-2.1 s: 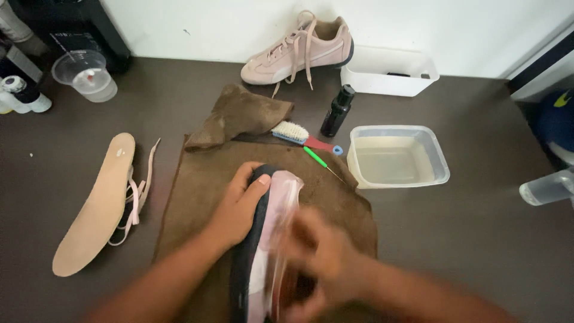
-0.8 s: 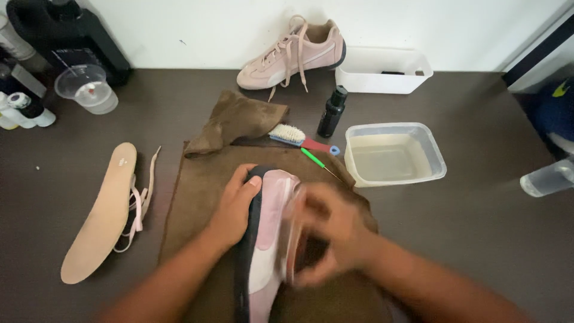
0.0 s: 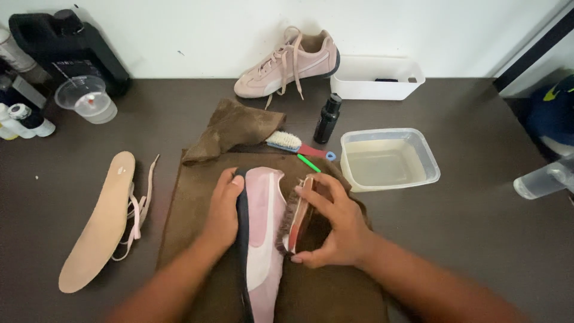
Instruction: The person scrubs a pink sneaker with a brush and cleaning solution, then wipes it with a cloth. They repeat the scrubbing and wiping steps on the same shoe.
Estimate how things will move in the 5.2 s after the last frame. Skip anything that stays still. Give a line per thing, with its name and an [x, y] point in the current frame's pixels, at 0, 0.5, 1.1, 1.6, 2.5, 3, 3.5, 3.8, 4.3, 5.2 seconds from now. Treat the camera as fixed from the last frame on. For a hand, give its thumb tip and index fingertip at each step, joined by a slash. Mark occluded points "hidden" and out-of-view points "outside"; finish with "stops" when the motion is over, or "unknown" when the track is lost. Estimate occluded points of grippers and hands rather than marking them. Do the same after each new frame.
unlaced pink sneaker: [262, 242] [251, 228] [253, 224] [250, 226] [266, 223] [265, 225] [267, 226] [267, 225] [267, 223] [261, 224]
wooden shoe brush: [297, 215] [291, 228] [288, 230] [287, 239] [396, 154] [392, 158] [392, 159] [391, 159] [410, 142] [425, 142]
left hand: [239, 182]/[249, 182] [212, 168]/[218, 179] [227, 169]/[239, 158] [228, 176]/[240, 165] [244, 169]/[247, 168] [245, 170]/[249, 169] [247, 171]/[251, 170] [247, 170]/[251, 169] [248, 170]/[252, 169] [236, 171]/[240, 171]
right hand: [294, 275]/[293, 203] [293, 274]/[295, 202] [291, 276]/[286, 211] [293, 284]/[292, 210] [374, 188]/[415, 125] [371, 172]/[405, 134] [366, 173]/[401, 138] [365, 174]/[399, 139] [376, 169]/[422, 114] [390, 164]/[422, 125]

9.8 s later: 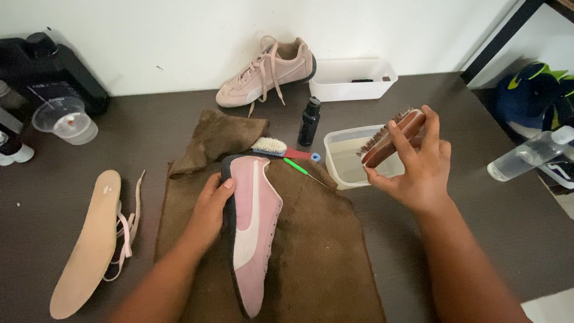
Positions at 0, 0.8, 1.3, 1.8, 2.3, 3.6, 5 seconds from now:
wooden shoe brush: [392, 138] [393, 138] [392, 138] [393, 138] [392, 138] [392, 138] [381, 151]
right hand: [369, 161]/[390, 118] [368, 161]/[391, 119] [367, 161]/[391, 119] [367, 161]/[390, 119] [367, 163]/[389, 119] [369, 160]/[391, 120] [353, 187]/[391, 133]

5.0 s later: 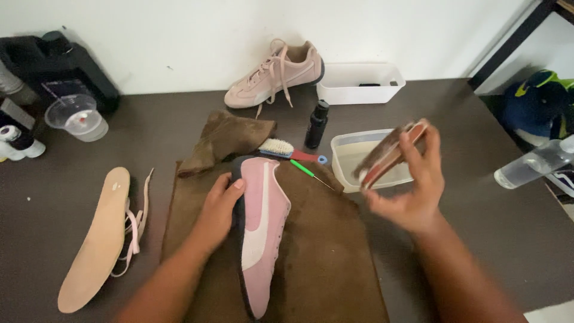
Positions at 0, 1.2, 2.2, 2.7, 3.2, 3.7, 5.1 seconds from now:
unlaced pink sneaker: [261, 232] [262, 250] [258, 253] [258, 251] [250, 254] [255, 252] [254, 248]
wooden shoe brush: [390, 155] [298, 227] [274, 279] [295, 213] [273, 270] [285, 241] [283, 247]
left hand: [238, 180]/[239, 176] [261, 200]/[270, 199] [265, 202]/[266, 202] [258, 201]/[265, 200] [257, 202]/[265, 201] [253, 199]/[262, 200] [247, 197]/[258, 194]
right hand: [360, 191]/[400, 138] [296, 275]/[294, 218] [286, 309]/[265, 264] [289, 268]/[286, 204] [281, 298]/[270, 265] [285, 285]/[280, 240] [288, 295]/[282, 247]

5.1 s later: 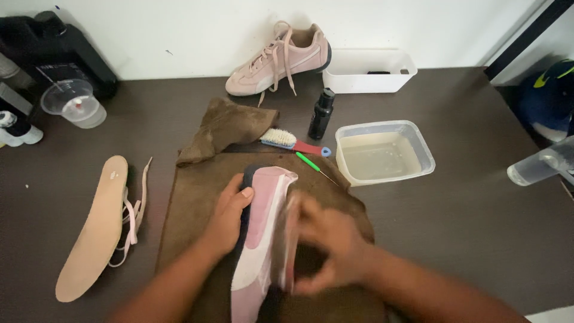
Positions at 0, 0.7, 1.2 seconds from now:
wooden shoe brush: [286, 242] [283, 250] [286, 231]
right hand: [291, 292]/[285, 242] [288, 300]/[280, 248] [286, 282]/[285, 225]

